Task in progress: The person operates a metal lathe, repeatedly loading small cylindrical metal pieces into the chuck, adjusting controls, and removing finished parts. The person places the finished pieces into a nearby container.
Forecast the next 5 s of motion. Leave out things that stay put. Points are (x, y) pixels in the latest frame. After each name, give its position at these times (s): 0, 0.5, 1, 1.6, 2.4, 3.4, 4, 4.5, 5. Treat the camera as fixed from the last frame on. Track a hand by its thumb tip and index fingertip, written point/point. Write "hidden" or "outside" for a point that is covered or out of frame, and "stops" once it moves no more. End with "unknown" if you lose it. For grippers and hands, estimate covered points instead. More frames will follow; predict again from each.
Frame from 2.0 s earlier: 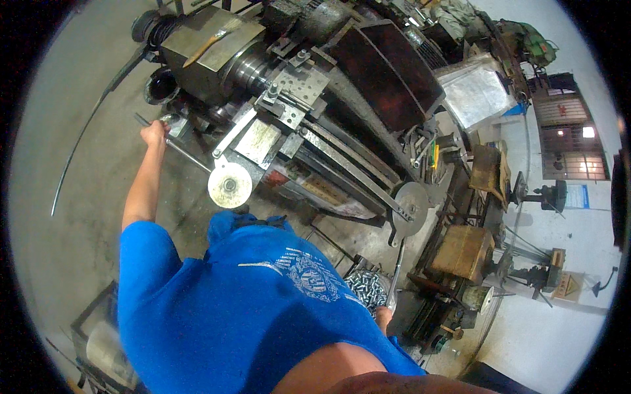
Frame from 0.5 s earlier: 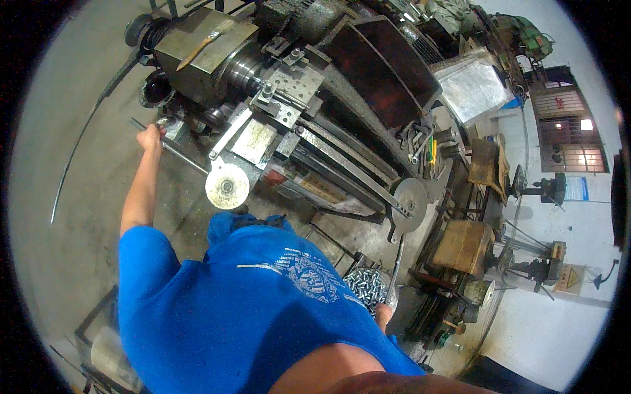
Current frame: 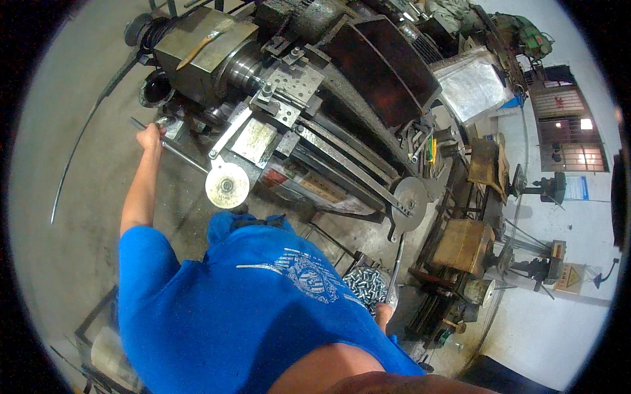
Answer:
steel cross-feed lever with pale disc: (177, 153) (175, 152) (176, 154) (166, 150) (155, 202) (150, 237) (149, 237) (149, 234) (149, 240)
steel carriage lever with grey disc: (397, 266) (395, 265) (396, 267) (411, 258) (435, 229) (421, 259) (416, 258) (410, 260) (409, 258)
perforated steel tool carriage: (292, 88) (291, 86) (291, 89) (287, 89) (269, 106) (250, 116) (252, 114) (252, 113) (247, 116)
left hand: (151, 124)/(155, 125) (151, 124)/(153, 124) (152, 124)/(153, 124) (134, 121)/(123, 117) (129, 187)/(127, 197) (129, 232)/(132, 242) stops
right hand: (377, 304)/(377, 307) (375, 303)/(376, 305) (373, 306)/(375, 306) (405, 269)/(411, 273) (442, 238)/(447, 236) (422, 277)/(425, 281) (415, 279)/(418, 286) (407, 284)/(410, 292) (407, 282)/(412, 289)

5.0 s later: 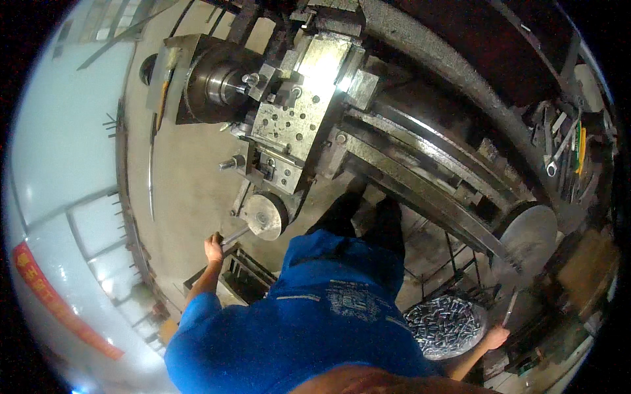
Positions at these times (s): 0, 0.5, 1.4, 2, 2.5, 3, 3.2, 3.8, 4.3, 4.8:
steel cross-feed lever with pale disc: (233, 237) (238, 230) (213, 176) stops
steel carriage lever with grey disc: (510, 308) (565, 262) (577, 261) stops
perforated steel tool carriage: (291, 118) (303, 119) (311, 87) stops
long steel chuck clamping lever: (150, 165) (150, 165) (150, 165) (150, 165) (150, 165) (157, 155) (166, 164) (172, 180) (154, 185) (154, 185)
small machined metal cylinder: (242, 90) (242, 90) (242, 90) (242, 90) (242, 90) (248, 85) (255, 83) (243, 85) (184, 196) (210, 208)
left hand: (217, 230)/(222, 237) (215, 222)/(220, 227) (189, 136)/(195, 136) (247, 120)/(242, 122) (234, 128)/(231, 123) (151, 178)/(158, 178) (159, 184)/(169, 186) (173, 201)/(180, 202) (179, 200)/(202, 192) (202, 209)/(229, 209)
right hand: (502, 322)/(504, 330) (575, 269)/(582, 266) (486, 301)/(500, 303) (411, 300)/(419, 296) (303, 161)/(297, 120) (248, 90)/(259, 83) (256, 89)/(266, 79) (241, 87)/(253, 70) (203, 231)/(186, 216) (226, 240)/(206, 228)

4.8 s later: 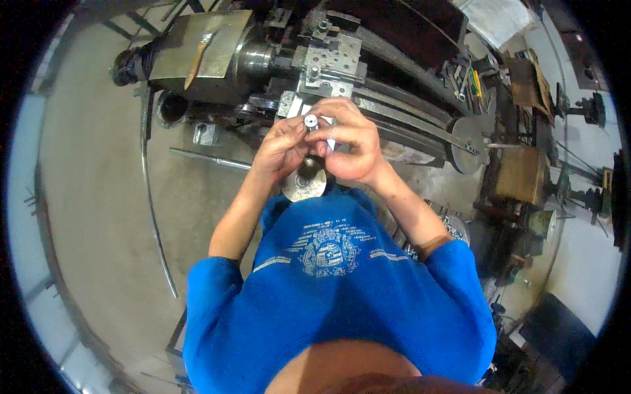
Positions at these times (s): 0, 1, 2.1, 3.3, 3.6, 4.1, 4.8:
small machined metal cylinder: (311, 122) (328, 119) (440, 22) hidden hidden hidden hidden
left hand: (299, 127)/(322, 125) (331, 115)/(323, 95) (267, 135)/(259, 117) (383, 134)/(389, 133) (363, 145)/(365, 136) (377, 173)/(378, 165) (399, 185)/(392, 180)
right hand: (328, 149)/(315, 136) (342, 154)/(331, 130) (438, 29)/(442, 24) (385, 177)/(373, 155) (405, 233)/(415, 225) (430, 254)/(436, 257) (403, 205)/(407, 190)

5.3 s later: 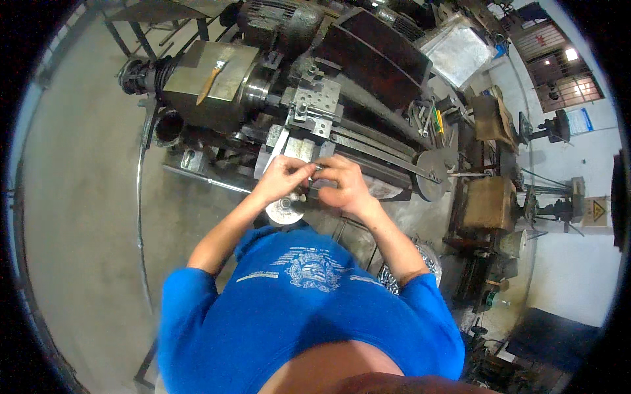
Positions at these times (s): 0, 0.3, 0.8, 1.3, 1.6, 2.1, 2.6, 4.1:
long steel chuck clamping lever: (139, 197) (139, 197) (139, 197) (139, 191) (131, 184) (123, 181) (108, 173) (115, 191)
small metal cylinder blank: (314, 167) (283, 134) (275, 96) (273, 92) (275, 93) (291, 93) (289, 97) (275, 102)
left hand: (314, 167)/(312, 178) (259, 145)/(262, 149) (128, 217)/(124, 213) (146, 235)/(143, 241) (129, 232)/(124, 235) (108, 227)/(104, 219) (92, 215)/(90, 209) (183, 165)/(184, 155)
right hand: (325, 190)/(318, 177) (293, 149)/(282, 139) (280, 104)/(277, 99) (269, 90)/(274, 93) (274, 86)/(278, 91) (283, 89)/(282, 94) (283, 85)/(284, 91) (378, 203)/(376, 205)

